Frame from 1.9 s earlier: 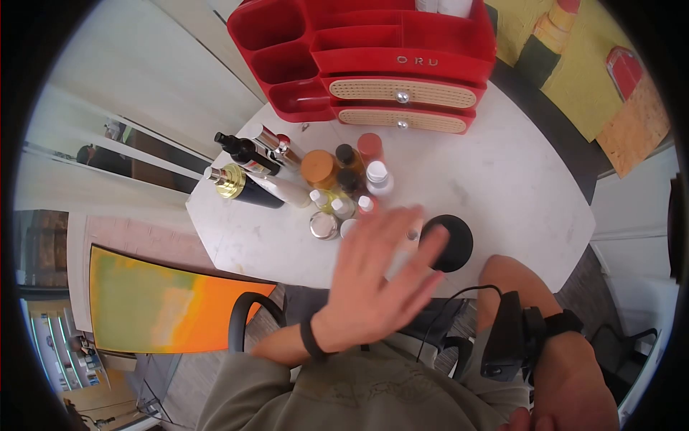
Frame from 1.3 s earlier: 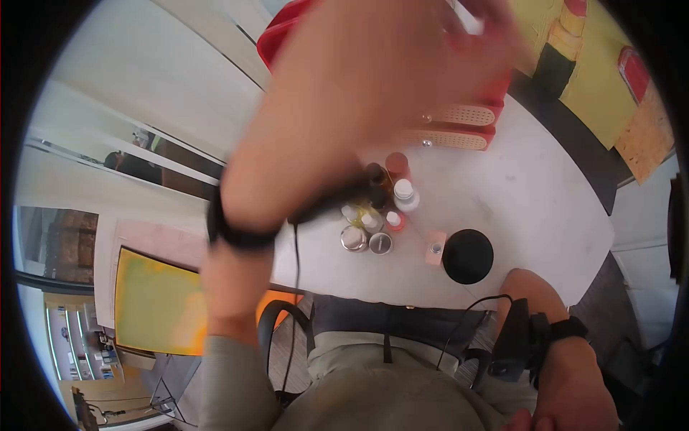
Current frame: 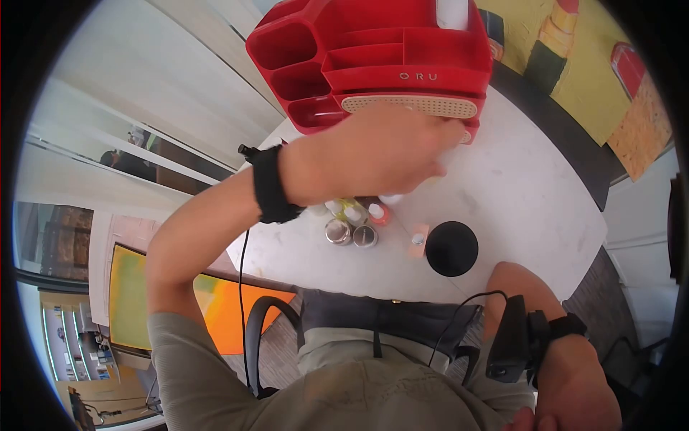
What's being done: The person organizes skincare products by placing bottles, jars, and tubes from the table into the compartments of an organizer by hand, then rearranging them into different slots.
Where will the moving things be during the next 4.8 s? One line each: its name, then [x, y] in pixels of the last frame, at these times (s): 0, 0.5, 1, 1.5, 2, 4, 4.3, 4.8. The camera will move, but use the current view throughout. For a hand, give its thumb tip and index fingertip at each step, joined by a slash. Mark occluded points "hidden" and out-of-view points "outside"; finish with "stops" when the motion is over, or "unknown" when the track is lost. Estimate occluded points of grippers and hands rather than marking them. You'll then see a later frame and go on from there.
small translucent tube with yellowish cap: [445, 159] [423, 193] [417, 186] stops
large white tube with printed text: [452, 13] [452, 13] [451, 15] [472, 7] [468, 162] [454, 181] stops
left hand: [434, 168]/[444, 147] [426, 177]/[424, 145] outside outside [460, 201]/[470, 138] [210, 179]/[218, 191] stops
right hand: [502, 423]/[520, 428] outside [522, 409]/[520, 420] [541, 367]/[540, 399] [480, 417]/[515, 412] outside outside outside

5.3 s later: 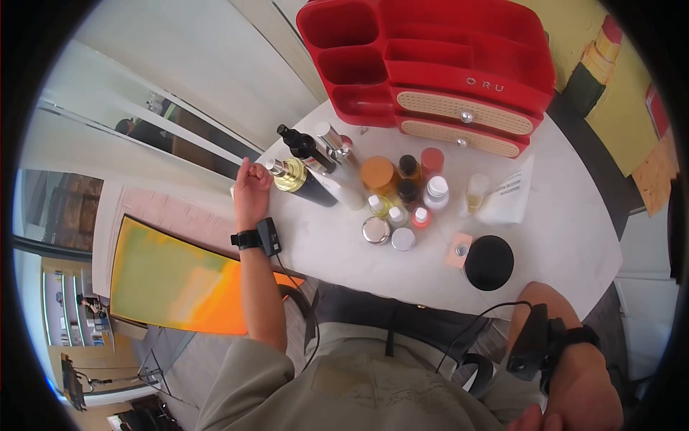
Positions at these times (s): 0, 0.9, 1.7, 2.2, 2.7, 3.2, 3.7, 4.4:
dark bottle with gold pump top: [303, 183] [296, 184] [315, 60] [342, 68] stops
slim white tube with silver cap: [342, 190] [342, 190] [342, 190] [342, 190] [338, 194] [315, 65] [359, 74] [363, 76]
left hand: [245, 159]/[251, 171] [298, 192]/[276, 160] [310, 71]/[299, 41] [328, 76]/[324, 52] [318, 204]/[326, 180] [280, 71]/[284, 48] [342, 71]/[347, 64] [295, 156]/[292, 135]
right hand: outside outside outside outside outside outside/[517, 429] outside outside

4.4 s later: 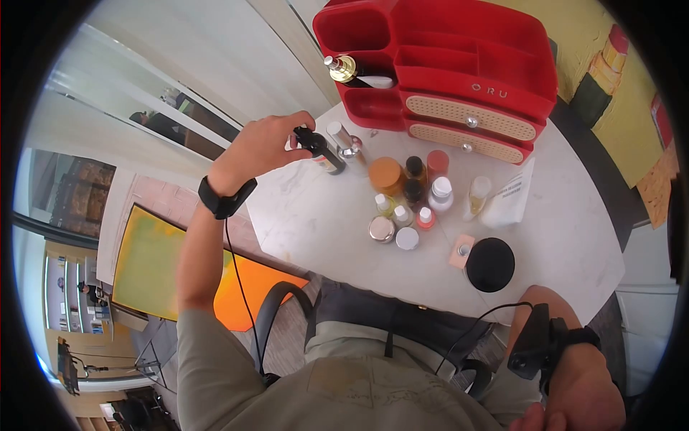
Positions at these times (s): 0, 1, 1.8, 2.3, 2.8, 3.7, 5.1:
black pump bottle with label: [321, 151] [345, 39] stops
red bottle with tall silver cap: [348, 144] [348, 144] [347, 143] [330, 34] [355, 30] [366, 38] [366, 38]
left hand: [307, 153]/[306, 133] [332, 38]/[336, 25] [339, 138]/[340, 115] [298, 37]/[300, 20] [341, 20]/[349, 8] [270, 46]/[282, 60] [288, 108]/[298, 111]
right hand: outside outside outside outside/[519, 430] outside/[522, 430] outside/[534, 413] [488, 425]/[521, 395]

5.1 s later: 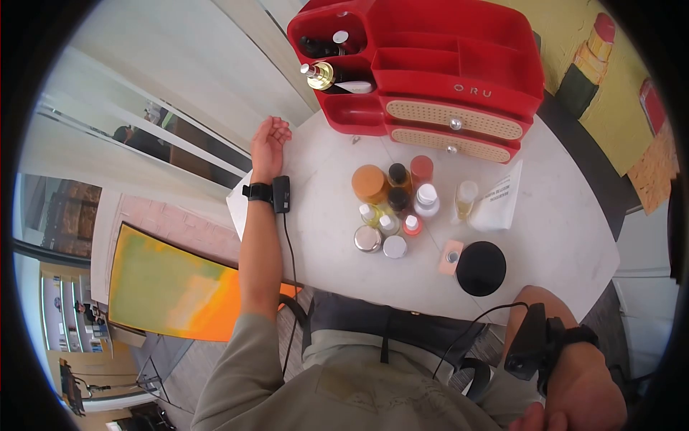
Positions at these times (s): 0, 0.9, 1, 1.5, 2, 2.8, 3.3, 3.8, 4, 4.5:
right hand: outside/[515, 407] outside/[511, 407] outside/[511, 407] outside/[510, 409] outside/[507, 408] outside outside outside outside outside/[499, 426]

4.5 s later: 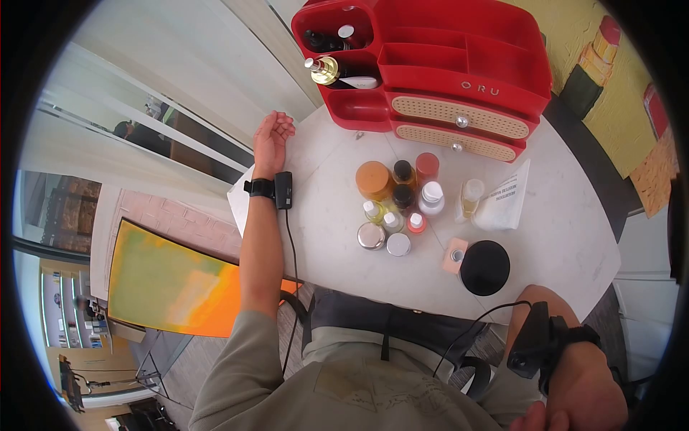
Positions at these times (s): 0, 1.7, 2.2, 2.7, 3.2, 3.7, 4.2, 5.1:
small jar with rounded chrome lid: [371, 236] [371, 236] [371, 236] [371, 236] [371, 236] [370, 241] [373, 36] [398, 54]
right hand: outside/[503, 426] outside outside/[492, 430] [497, 427]/[502, 421] [519, 422]/[526, 416] outside outside outside

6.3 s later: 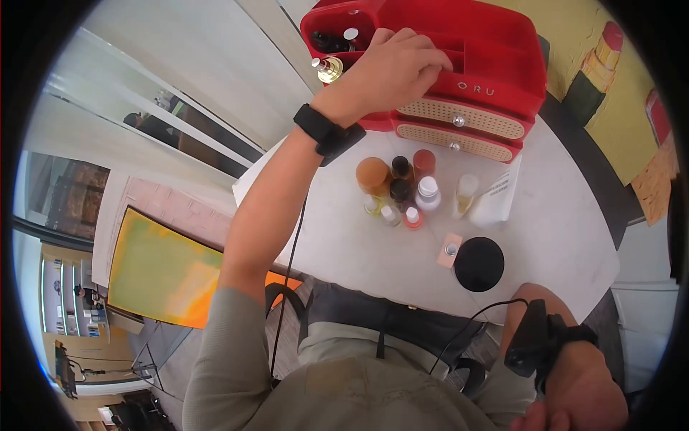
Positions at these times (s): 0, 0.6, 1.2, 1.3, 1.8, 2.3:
yellow dropper bottle with white cap: [371, 205] [372, 204] [403, 28] [403, 35] stops
left hand: [433, 71]/[445, 67] [368, 216]/[373, 198] [394, 20]/[401, 17] [395, 27]/[400, 24] [411, 160]/[421, 144] [385, 223]/[388, 206]

